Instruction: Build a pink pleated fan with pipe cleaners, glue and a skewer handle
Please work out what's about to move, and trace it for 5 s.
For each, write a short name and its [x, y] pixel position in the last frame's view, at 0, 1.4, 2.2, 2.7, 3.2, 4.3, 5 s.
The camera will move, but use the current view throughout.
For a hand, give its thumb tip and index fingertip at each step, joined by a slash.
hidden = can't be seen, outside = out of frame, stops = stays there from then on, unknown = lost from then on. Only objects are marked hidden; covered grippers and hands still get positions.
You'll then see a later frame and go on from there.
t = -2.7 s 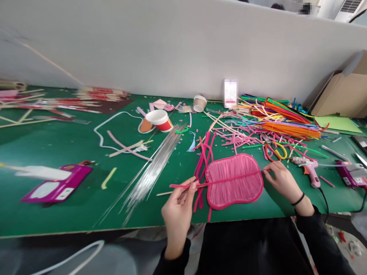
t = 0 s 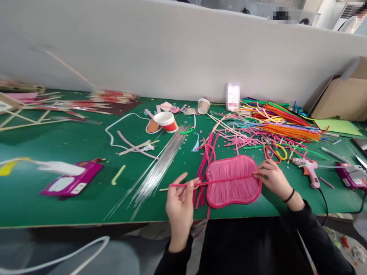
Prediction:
right hand: [254, 174]/[251, 175] [250, 175]/[249, 176] [245, 176]/[244, 177] [243, 175]/[241, 175] [245, 171]/[245, 173] [239, 175]/[239, 177] [236, 176]/[236, 178]

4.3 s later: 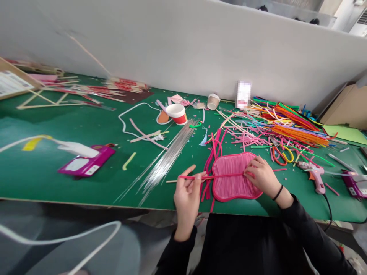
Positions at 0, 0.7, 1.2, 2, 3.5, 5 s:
pink pleated fan with skewer handle: [237, 177] [237, 177] [237, 177] [237, 177] [237, 177] [242, 119]
dark pink pipe cleaner: [229, 175] [229, 176] [228, 175] [224, 176] [233, 175] [238, 118]
left hand: [199, 174]/[194, 166] [199, 174]/[193, 166] [200, 174]/[193, 166] [200, 174]/[195, 166] [200, 178]/[201, 169] [214, 128]/[213, 125]
right hand: [244, 173]/[244, 175] [241, 174]/[241, 176] [235, 174]/[234, 176] [226, 175]/[226, 176] [263, 153]/[262, 156] [275, 144]/[270, 145]

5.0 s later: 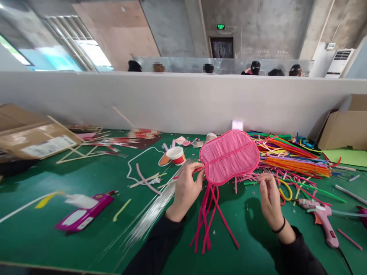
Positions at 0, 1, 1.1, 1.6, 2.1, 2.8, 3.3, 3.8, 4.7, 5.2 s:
pink pleated fan with skewer handle: [229, 157] [229, 162] [229, 163] [231, 162] [229, 161] [226, 157] [222, 153] [221, 155] [235, 167] [235, 168]
red and yellow scissors: [283, 189] [283, 189] [283, 189] [283, 189] [283, 189] [270, 173] [271, 186] [273, 194] [276, 179] [275, 178]
dark pink pipe cleaner: [227, 156] [228, 163] [228, 163] [230, 163] [229, 161] [228, 157] [224, 150] [231, 158] hidden hidden
left hand: [203, 170]/[201, 167] [205, 174]/[202, 172] [205, 174]/[202, 172] [206, 174]/[203, 173] [204, 174]/[200, 171] [202, 173]/[196, 170] [201, 172]/[193, 170] [207, 176]/[206, 172] [214, 184]/[216, 180] [213, 185]/[215, 182]
right hand: [264, 181]/[259, 182] [253, 185]/[251, 189] [254, 186]/[248, 190] [256, 185]/[255, 193] [246, 201]/[252, 204] [267, 179]/[267, 167] [270, 181]/[270, 188] [262, 192]/[270, 181] [270, 182]/[275, 170] [270, 181]/[273, 171]

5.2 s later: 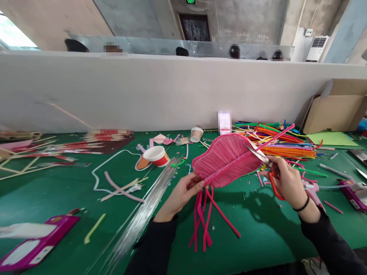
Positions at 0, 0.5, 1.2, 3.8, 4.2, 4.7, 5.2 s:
pink pleated fan with skewer handle: [227, 160] [229, 160] [227, 160] [221, 144] [242, 154] [245, 154] [224, 132]
red and yellow scissors: [270, 165] [270, 162] [280, 156] [273, 182] [265, 170] [271, 167] [249, 192]
dark pink pipe cleaner: hidden hidden hidden [220, 143] [229, 147] [242, 152] [222, 131]
left hand: [206, 182]/[207, 178] [207, 182]/[207, 180] [206, 182]/[206, 181] [197, 169]/[190, 166] [216, 178]/[212, 170] [217, 186]/[225, 189] [208, 171]/[219, 165]
right hand: [265, 169]/[267, 159] [263, 165]/[268, 157] [262, 165]/[274, 152] [260, 181]/[264, 170] [255, 162]/[263, 160] [263, 159]/[270, 158] [249, 202]/[243, 188]

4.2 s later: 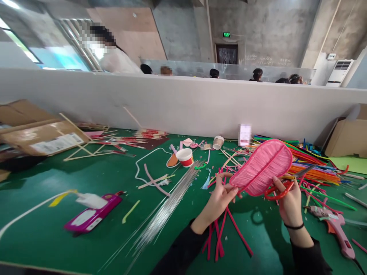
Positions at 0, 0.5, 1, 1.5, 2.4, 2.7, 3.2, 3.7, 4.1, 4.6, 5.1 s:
pink pleated fan with skewer handle: [263, 167] [265, 168] [248, 145] [253, 148] [262, 153] [263, 154] [263, 155] [264, 157] [245, 145] [258, 146] [262, 155]
red and yellow scissors: [285, 187] [291, 186] [271, 206] [267, 204] [265, 199] [265, 200] [264, 200] [268, 201] [256, 205] [267, 202] [267, 202]
dark pink pipe cleaner: [250, 159] [262, 166] [246, 144] [254, 146] [263, 151] [264, 151] [265, 153] [267, 156] [264, 151] [260, 144] [264, 153]
left hand: [237, 187]/[232, 178] [237, 195]/[243, 200] [231, 179]/[238, 175] [232, 183]/[239, 179] [234, 188]/[241, 185] [233, 189]/[240, 185] [235, 189]/[242, 186] [236, 189]/[242, 188] [229, 178]/[233, 174] [236, 188]/[244, 185] [244, 194]/[246, 198]
right hand: [275, 178]/[282, 177] [282, 176]/[289, 176] [269, 217]/[261, 202] [268, 198]/[254, 206] [260, 201]/[255, 198] [262, 203]/[256, 202] [260, 202]/[258, 204] [258, 201]/[265, 207] [256, 207]/[256, 200] [249, 180]/[246, 174] [250, 178]/[248, 180]

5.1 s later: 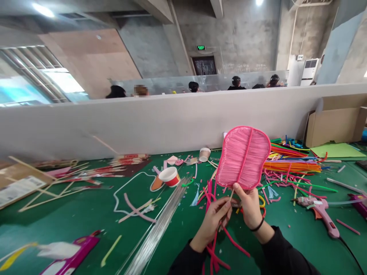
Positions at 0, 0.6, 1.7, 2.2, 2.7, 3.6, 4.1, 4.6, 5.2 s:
pink pleated fan with skewer handle: [244, 158] [223, 150] [227, 146] [210, 145] [240, 155] [249, 160] [252, 161] [253, 163] [253, 164]
red and yellow scissors: [257, 202] [257, 202] [244, 205] [261, 199] [253, 207] [255, 208] [256, 208] [255, 207] [253, 209]
dark pink pipe cleaner: [245, 156] [229, 149] hidden hidden hidden hidden hidden hidden hidden
left hand: [231, 200]/[235, 203] [223, 192]/[225, 189] [217, 191]/[223, 189] [205, 186]/[211, 186] [220, 190]/[226, 192] [225, 195]/[229, 198] stops
right hand: [233, 183]/[233, 185] [232, 190]/[230, 182] [255, 209]/[248, 201] [254, 211]/[257, 204] [253, 205]/[249, 221] [253, 204]/[248, 220] [255, 200]/[246, 224] [250, 204]/[256, 223] [245, 209]/[256, 219]

